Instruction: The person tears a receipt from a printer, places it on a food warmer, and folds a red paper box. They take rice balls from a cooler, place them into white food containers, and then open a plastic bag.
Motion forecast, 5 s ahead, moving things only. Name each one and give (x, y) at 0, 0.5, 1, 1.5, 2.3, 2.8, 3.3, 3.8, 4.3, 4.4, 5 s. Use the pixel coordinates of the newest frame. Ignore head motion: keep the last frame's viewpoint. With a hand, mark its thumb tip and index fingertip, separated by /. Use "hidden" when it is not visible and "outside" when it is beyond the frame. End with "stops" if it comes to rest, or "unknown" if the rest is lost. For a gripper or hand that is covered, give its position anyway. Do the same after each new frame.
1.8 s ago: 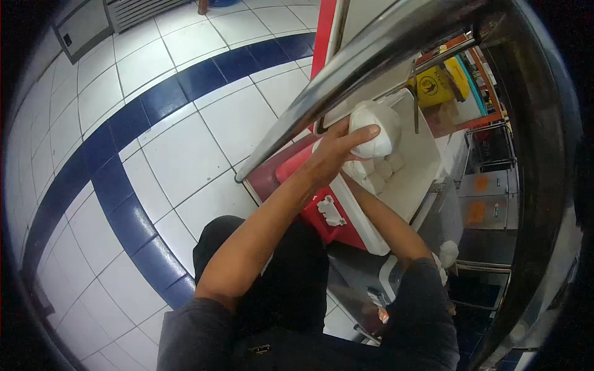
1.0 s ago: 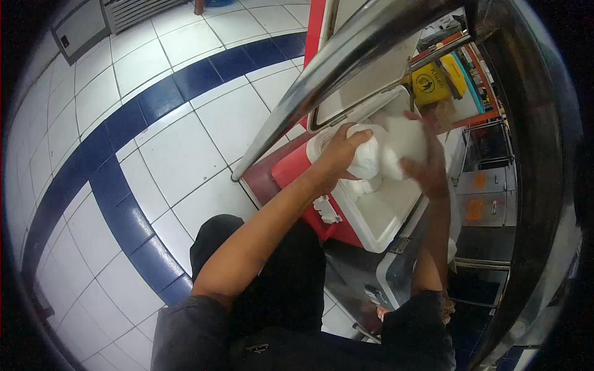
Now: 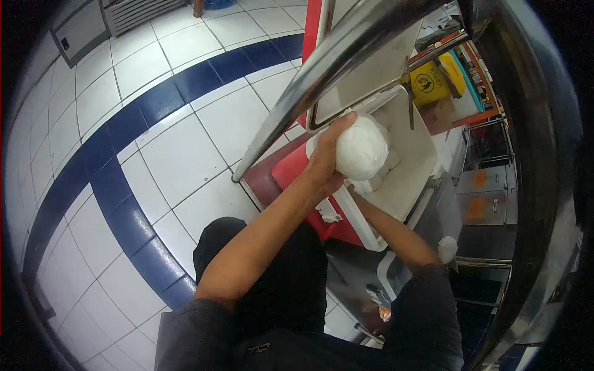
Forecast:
white wrapped rice ball: hidden (410, 149) outside hidden outside outside outside outside outside outside hidden
white wrapped rice ball: (361, 150) (353, 165) outside hidden hidden hidden hidden hidden hidden hidden hidden
left hand: (351, 109)/(366, 121) (339, 122)/(359, 129) outside/(392, 364) unknown
right hand: (325, 182)/(329, 168) (425, 140)/(405, 131) (439, 355)/(408, 354) unknown

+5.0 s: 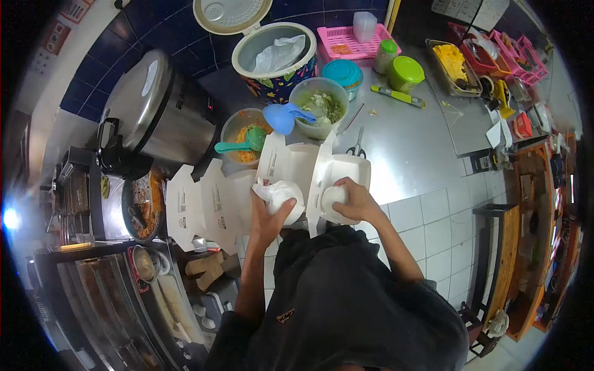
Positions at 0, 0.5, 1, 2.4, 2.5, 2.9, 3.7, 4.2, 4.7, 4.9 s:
white wrapped rice ball: (283, 201) (297, 202) (298, 198) hidden hidden hidden hidden hidden hidden hidden
white wrapped rice ball: (335, 202) (343, 197) (355, 189) hidden hidden hidden hidden hidden hidden hidden
left hand: (292, 198)/(267, 178) (282, 191)/(284, 175) (311, 211)/(289, 179) (206, 333)/(203, 331) (203, 343)/(205, 343) (212, 351)/(208, 348) (155, 318)/(162, 317) (152, 321)/(154, 318) unknown
right hand: (335, 203)/(339, 183) (321, 205)/(318, 169) (317, 220)/(312, 173) (198, 304)/(196, 300) (189, 318)/(189, 316) (164, 311)/(165, 309) (156, 306)/(158, 310) (142, 322)/(148, 322) (101, 370)/(101, 370) unknown

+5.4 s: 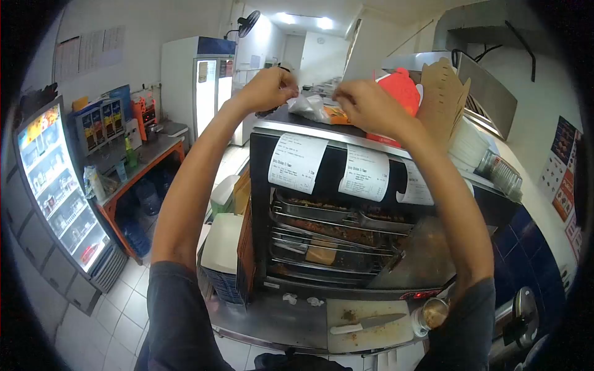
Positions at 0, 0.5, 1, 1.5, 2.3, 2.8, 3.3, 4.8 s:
clear plastic bag: (311, 100) (317, 107) (265, 74) (273, 331) outside outside outside hidden
left hand: (294, 92)/(295, 91) (312, 84)/(309, 88) (240, 31)/(253, 25) (208, 309)/(212, 304) (242, 364)/(241, 366) outside outside unknown
right hand: (340, 99)/(341, 96) (327, 114)/(323, 107) (341, 103)/(335, 72) (315, 326)/(309, 323) outside outside outside unknown

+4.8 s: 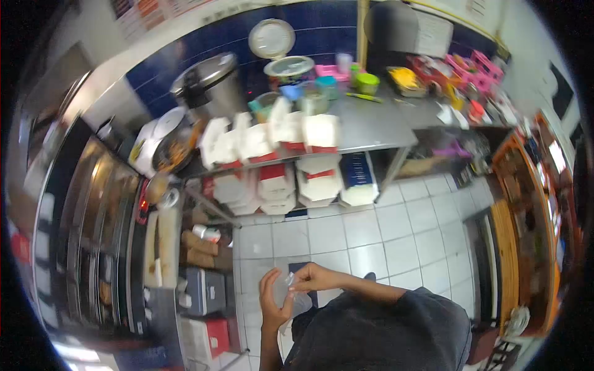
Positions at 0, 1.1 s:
clear plastic bag: (291, 295) (478, 170)
left hand: (290, 289)/(278, 272) (477, 159)/(473, 158)
right hand: (291, 287)/(299, 290) (482, 179)/(487, 183)

